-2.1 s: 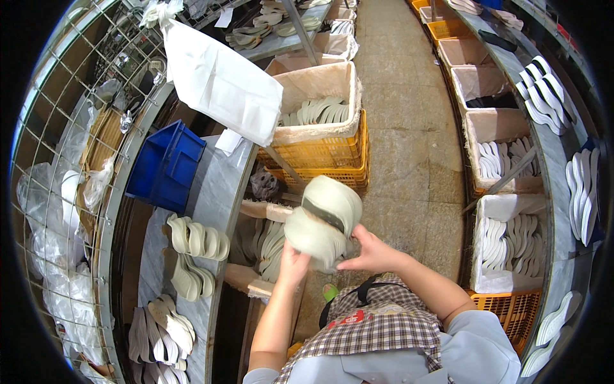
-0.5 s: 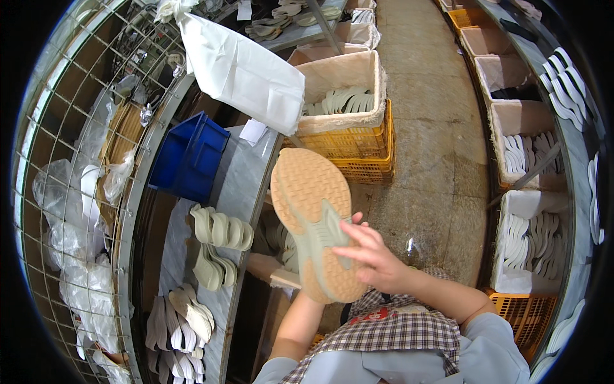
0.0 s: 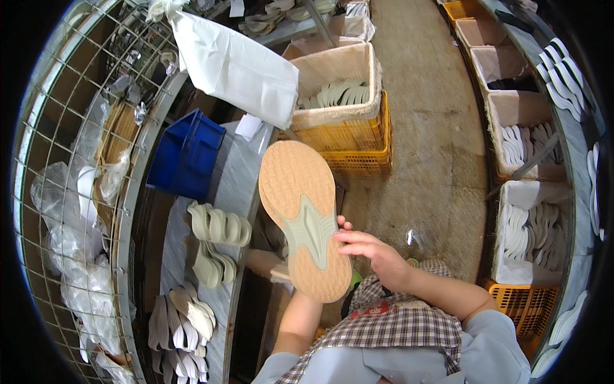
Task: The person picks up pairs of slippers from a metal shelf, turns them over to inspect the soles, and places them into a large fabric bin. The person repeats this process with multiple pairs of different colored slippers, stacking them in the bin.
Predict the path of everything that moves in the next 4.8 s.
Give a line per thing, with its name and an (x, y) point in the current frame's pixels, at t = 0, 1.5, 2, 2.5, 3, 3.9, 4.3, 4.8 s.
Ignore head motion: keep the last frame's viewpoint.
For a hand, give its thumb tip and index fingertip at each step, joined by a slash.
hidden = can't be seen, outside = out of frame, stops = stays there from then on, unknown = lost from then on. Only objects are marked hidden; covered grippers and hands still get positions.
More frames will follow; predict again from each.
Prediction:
stack of pale green soles with tan treads: (304, 221) (200, 267) (202, 268) (202, 263) (202, 263) hidden hidden hidden
left hand: (303, 233)/(327, 211) (184, 272)/(193, 271) (187, 274)/(201, 265) (218, 299)/(214, 297) (369, 278)/(363, 270) (401, 86)/(401, 83) (350, 8)/(343, 5) (272, 13)/(267, 22)
right hand: (376, 259)/(340, 251) (347, 245)/(344, 245) (245, 250)/(237, 214) (332, 257)/(326, 245) (483, 262)/(486, 261) (481, 153)/(482, 154) (482, 117)/(483, 119) (456, 64)/(457, 66)

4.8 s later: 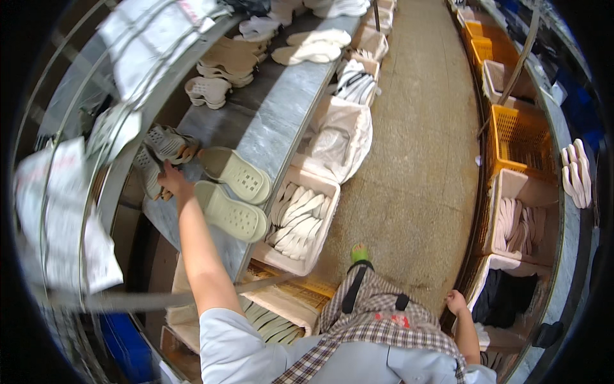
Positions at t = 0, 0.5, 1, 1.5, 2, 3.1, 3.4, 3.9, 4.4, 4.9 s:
stack of three pale green soles: (173, 144) (176, 153) (192, 137) (359, 134) (398, 138) (407, 150) (408, 135) (411, 127) (412, 127) (424, 122)
left hand: (167, 161)/(164, 171) (168, 161)/(175, 163) (201, 164)/(207, 163) (379, 196)/(351, 183) (373, 133)/(370, 138) (388, 145)/(386, 148) (391, 139)/(385, 136) (407, 141)/(391, 125) (404, 138)/(392, 123) (416, 115)/(406, 107)
right hand: (446, 300)/(448, 297) (423, 252)/(425, 249) (391, 177)/(388, 175) (385, 136)/(360, 141) (436, 125)/(409, 129) (438, 135)/(416, 144) (445, 135)/(426, 132) (446, 155)/(430, 130) (444, 157)/(430, 124) (445, 129)/(435, 96)

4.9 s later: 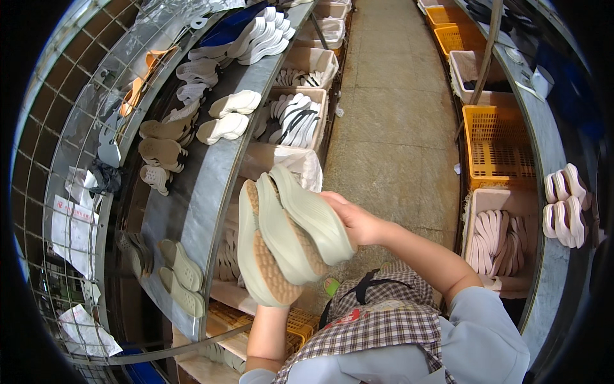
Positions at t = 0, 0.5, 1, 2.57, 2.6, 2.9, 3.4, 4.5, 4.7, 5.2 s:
stack of three pale green soles: (291, 235) (286, 232) (287, 229) (276, 236) (276, 236) (276, 239) (258, 246) (229, 253) (232, 251) (270, 239)
left hand: (271, 237)/(276, 214) (261, 231)/(279, 215) (276, 231)/(291, 221) (267, 236)/(282, 221) (267, 236)/(282, 221) (261, 241)/(277, 225) (244, 247)/(259, 231) (222, 257)/(236, 244) (216, 254)/(229, 240) (256, 240)/(271, 234)
right hand: (324, 232)/(309, 194) (323, 230)/(310, 192) (324, 231)/(315, 192) (315, 232)/(309, 192) (317, 232)/(309, 192) (319, 237)/(307, 197) (301, 252)/(281, 206) (242, 240)/(244, 221) (246, 241)/(249, 221) (279, 208)/(285, 211)

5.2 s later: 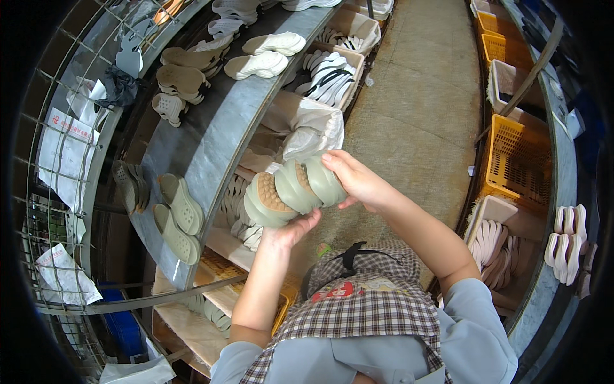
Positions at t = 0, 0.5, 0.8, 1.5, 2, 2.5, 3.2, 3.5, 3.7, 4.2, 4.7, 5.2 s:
stack of three pale green soles: (296, 188) (317, 191) (324, 188) (316, 188) (295, 201) (351, 191) (354, 201) (352, 195) (350, 195) (356, 202) (251, 221) (168, 203)
left hand: (277, 187)/(294, 183) (291, 186)/(311, 179) (304, 189)/(322, 177) (302, 191)/(311, 173) (289, 201)/(317, 183) (286, 195)/(311, 185) (319, 171)/(328, 158) (316, 166)/(325, 157) (314, 167)/(325, 158) (323, 174)/(332, 158) (223, 228)/(227, 207) (154, 210)/(161, 206)
right hand: (323, 154)/(320, 161) (358, 150)/(343, 156) (359, 187)/(350, 165) (355, 237)/(355, 185) (407, 178)/(378, 165) (398, 187)/(365, 185) (377, 192)/(352, 194) (383, 192)/(355, 195) (382, 192)/(353, 195) (383, 191)/(353, 194) (307, 203)/(295, 194) (328, 239)/(326, 239)

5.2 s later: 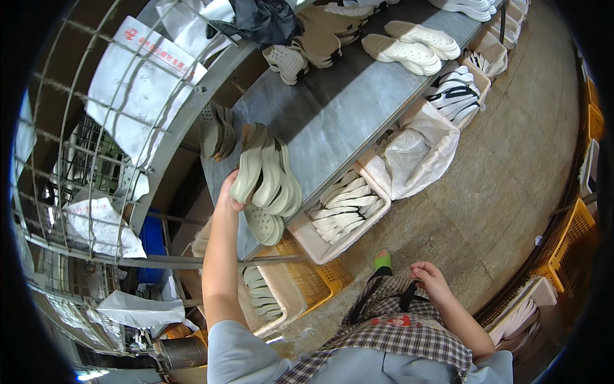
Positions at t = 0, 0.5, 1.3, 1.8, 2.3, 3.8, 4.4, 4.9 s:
stack of three pale green soles: (217, 131) (217, 131) (226, 117) (233, 105) (448, 203) (455, 223) (457, 218) (460, 232)
left hand: (240, 169)/(249, 166) (238, 168)/(252, 170) (212, 153)/(214, 152) (208, 142)/(221, 136) (404, 275)/(395, 231) (445, 240)/(448, 215) (441, 236)/(441, 202) (447, 234)/(452, 206)
right hand: (416, 268)/(413, 266) (416, 252)/(414, 250) (402, 257)/(404, 256) (402, 213)/(404, 200) (477, 225)/(467, 194) (478, 266)/(481, 224) (469, 279)/(489, 226) (465, 271)/(486, 227)

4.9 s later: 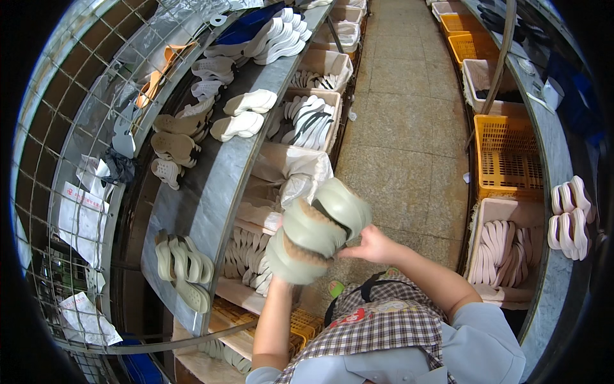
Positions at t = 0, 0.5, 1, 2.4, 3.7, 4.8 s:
stack of three pale green soles: (317, 230) (305, 237) (267, 248) (332, 229) (185, 308) (174, 300)
left hand: (290, 238)/(295, 217) (295, 236)/(307, 228) (266, 250)/(282, 222) (301, 239)/(318, 228) (162, 299)/(172, 296) (195, 172)/(188, 177)
right hand: (340, 255)/(335, 213) (331, 267)/(333, 237) (397, 214)/(361, 204) (358, 240)/(337, 225) (341, 284)/(342, 277) (373, 253)/(375, 248)

